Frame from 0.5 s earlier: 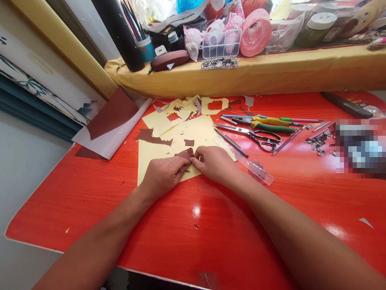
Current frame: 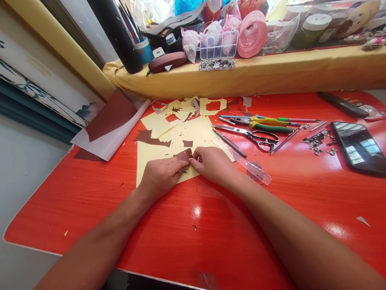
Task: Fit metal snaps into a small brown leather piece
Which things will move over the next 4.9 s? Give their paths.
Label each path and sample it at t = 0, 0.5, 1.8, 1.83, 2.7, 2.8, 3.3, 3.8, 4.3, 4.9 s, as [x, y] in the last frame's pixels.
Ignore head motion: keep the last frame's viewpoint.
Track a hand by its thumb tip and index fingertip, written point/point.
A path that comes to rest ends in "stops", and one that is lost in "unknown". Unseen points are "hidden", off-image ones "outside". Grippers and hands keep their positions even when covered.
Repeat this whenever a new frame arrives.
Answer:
thin metal blade tool: [183, 171] [183, 170] [181, 168] [180, 169] [182, 167] [182, 166] [174, 160] [174, 159] [177, 163] [181, 167]
left hand: [186, 165]/[188, 166] [186, 165]/[189, 165] [183, 164]/[189, 164] [183, 164]/[189, 164] [182, 165]/[189, 163] [182, 164]/[188, 161] [185, 160]/[180, 153] [184, 158]/[180, 154] [181, 160]/[184, 159] [181, 163]/[185, 165]

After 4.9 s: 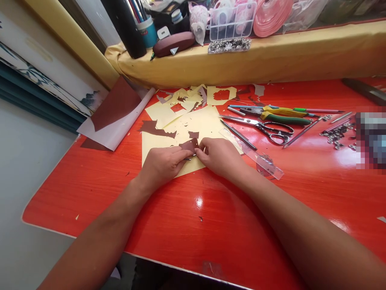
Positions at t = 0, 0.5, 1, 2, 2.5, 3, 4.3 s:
thin metal blade tool: [187, 159] [187, 159] [187, 158] [186, 159] [186, 159] [170, 137] [183, 147]
left hand: [187, 155]/[190, 156] [187, 155]/[192, 155] [186, 155]/[193, 155] [186, 156]/[193, 155] [186, 157]/[194, 154] [176, 140]/[186, 139] [183, 147]/[183, 150]

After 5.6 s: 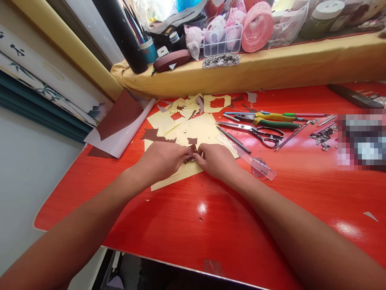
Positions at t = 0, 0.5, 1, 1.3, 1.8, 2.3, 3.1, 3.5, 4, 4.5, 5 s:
small brown leather piece: [191, 151] [191, 152] [191, 151] [191, 152] [191, 152] [191, 151] [192, 151] [194, 152] [200, 151] stops
left hand: [187, 155]/[187, 158] [186, 156]/[184, 159] [187, 155]/[184, 158] [185, 155]/[184, 158] [188, 156]/[186, 158] [187, 155]/[184, 158] [188, 155]/[180, 162] [190, 156]/[186, 162] [183, 160]/[183, 166] [189, 157]/[187, 161] [190, 158]/[188, 160]

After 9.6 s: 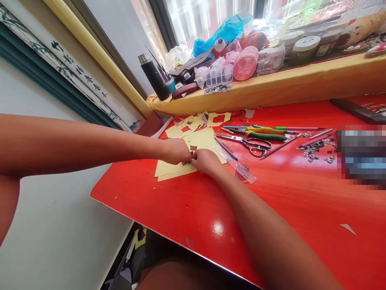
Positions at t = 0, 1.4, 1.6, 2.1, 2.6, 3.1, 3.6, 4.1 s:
left hand: [180, 160]/[181, 164] [179, 160]/[179, 163] [185, 162]/[181, 162] [179, 157]/[180, 163] [184, 161]/[182, 161] [180, 157]/[180, 163] [185, 159]/[182, 163] [180, 148]/[182, 148]

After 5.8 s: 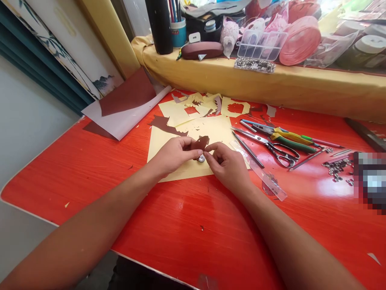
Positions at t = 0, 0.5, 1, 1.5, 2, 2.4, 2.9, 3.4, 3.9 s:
small brown leather piece: [200, 145] [201, 147] [196, 156] [195, 155] [198, 156] [198, 155] [203, 151] [206, 169] [201, 165]
left hand: [205, 152]/[202, 153] [206, 153]/[203, 152] [205, 152]/[202, 158] [201, 154]/[194, 158] [207, 153]/[202, 158] [207, 151]/[205, 157] [207, 148]/[205, 151] [207, 168]/[208, 168] [199, 164]/[190, 169]
right hand: [206, 154]/[206, 154] [206, 155]/[207, 155] [205, 157]/[204, 159] [205, 159]/[205, 160] [218, 143]/[218, 152] [213, 145]/[209, 147] [210, 147]/[211, 157] [220, 141]/[215, 145] [222, 146]/[216, 144]

